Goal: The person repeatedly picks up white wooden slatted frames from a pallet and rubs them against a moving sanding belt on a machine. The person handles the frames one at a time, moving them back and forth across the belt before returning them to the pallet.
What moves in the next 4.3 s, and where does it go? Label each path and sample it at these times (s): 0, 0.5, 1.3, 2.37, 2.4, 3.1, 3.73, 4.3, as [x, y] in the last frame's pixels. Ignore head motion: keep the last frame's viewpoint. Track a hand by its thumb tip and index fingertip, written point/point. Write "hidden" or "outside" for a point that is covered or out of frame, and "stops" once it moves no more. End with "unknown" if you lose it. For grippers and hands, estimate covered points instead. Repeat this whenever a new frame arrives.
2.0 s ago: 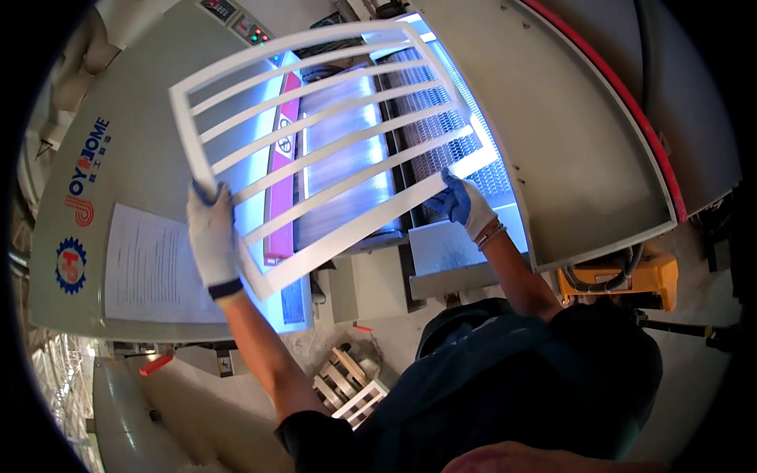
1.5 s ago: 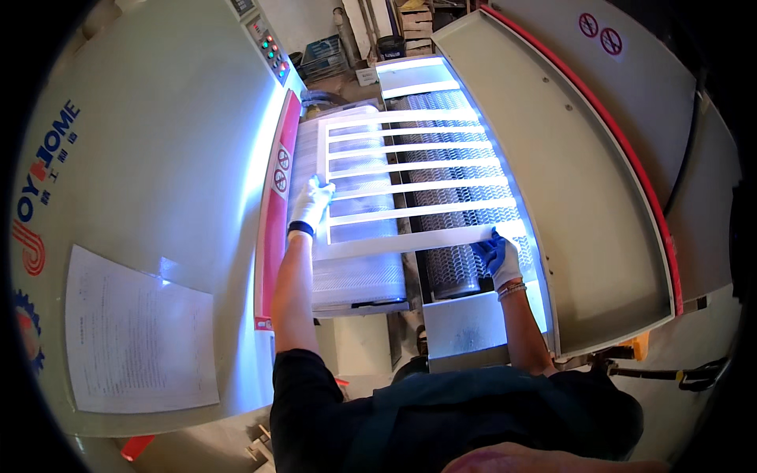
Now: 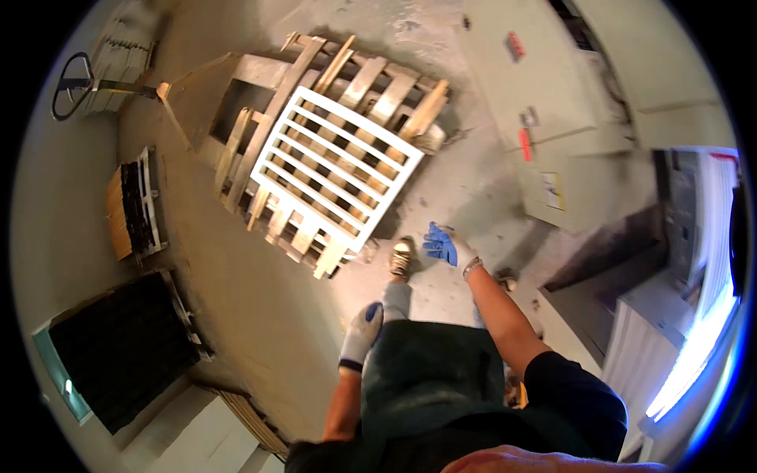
white slatted wooden frame: [336, 166] [337, 162] [454, 211] hidden hidden hidden hidden hidden
left hand: [378, 318]/[377, 305] [338, 334]/[337, 337] [335, 228]/[351, 231] unknown
right hand: [437, 225]/[429, 227] [383, 210]/[386, 219] [533, 355]/[538, 324] [709, 355]/[709, 339] [709, 354]/[708, 338] [696, 341]/[694, 328] [686, 330]/[684, 317] [719, 324]/[721, 316]

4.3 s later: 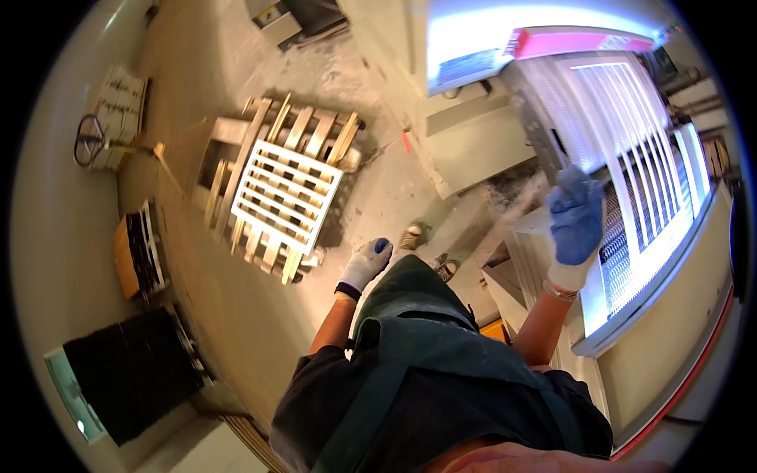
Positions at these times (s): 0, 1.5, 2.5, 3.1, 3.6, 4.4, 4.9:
white slatted wooden frame: [285, 196] [290, 192] [203, 198] [375, 162] [659, 88] [661, 173] [660, 177]
left hand: [392, 252]/[389, 244] [286, 303]/[289, 304] [290, 242]/[309, 247] [270, 209]/[292, 198] [276, 143]/[207, 74] [622, 69]/[613, 58] [628, 111]/[620, 99]
right hand: [598, 189]/[577, 174] [323, 239]/[332, 239] [250, 221]/[268, 213] [568, 429]/[596, 342] [629, 239]/[621, 215] [635, 261]/[629, 250] [632, 267]/[625, 261]

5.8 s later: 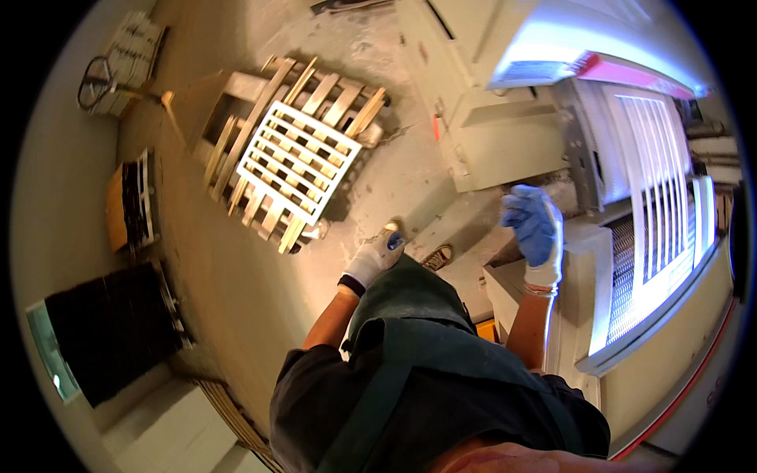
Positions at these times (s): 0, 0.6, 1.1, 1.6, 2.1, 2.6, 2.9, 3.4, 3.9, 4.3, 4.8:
white slatted wooden frame: [298, 161] [298, 161] [289, 163] [217, 149] [357, 154] [588, 117] outside [677, 92] [713, 227] [690, 248] [685, 243]
left hand: [402, 245]/[398, 236] [283, 300]/[282, 294] [289, 320]/[291, 323] [267, 239]/[275, 243] [371, 208]/[401, 217] [337, 158]/[358, 154] [301, 148]/[304, 98] [519, 261]/[455, 70] unknown
right hand: [545, 197]/[522, 189] [341, 211]/[339, 216] [308, 202]/[309, 202] [220, 152]/[231, 152] [280, 289]/[287, 246] [681, 415]/[717, 336] [655, 298]/[649, 243] [591, 212]/[576, 195] [648, 269]/[639, 256] [645, 277]/[638, 267] [641, 273]/[637, 267]

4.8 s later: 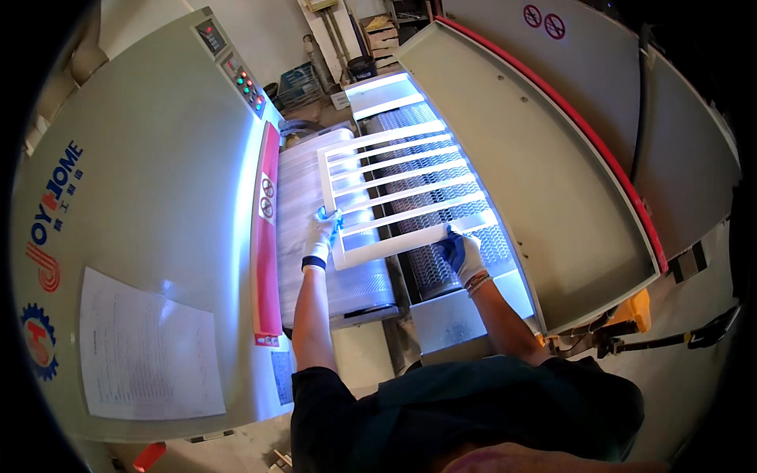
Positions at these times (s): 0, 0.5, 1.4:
white slatted wooden frame: [402, 192] [369, 192] outside
left hand: [339, 212]/[338, 210] [317, 225]/[313, 214] [443, 451]/[440, 453]
right hand: [450, 227]/[445, 232] [428, 226]/[420, 234] outside

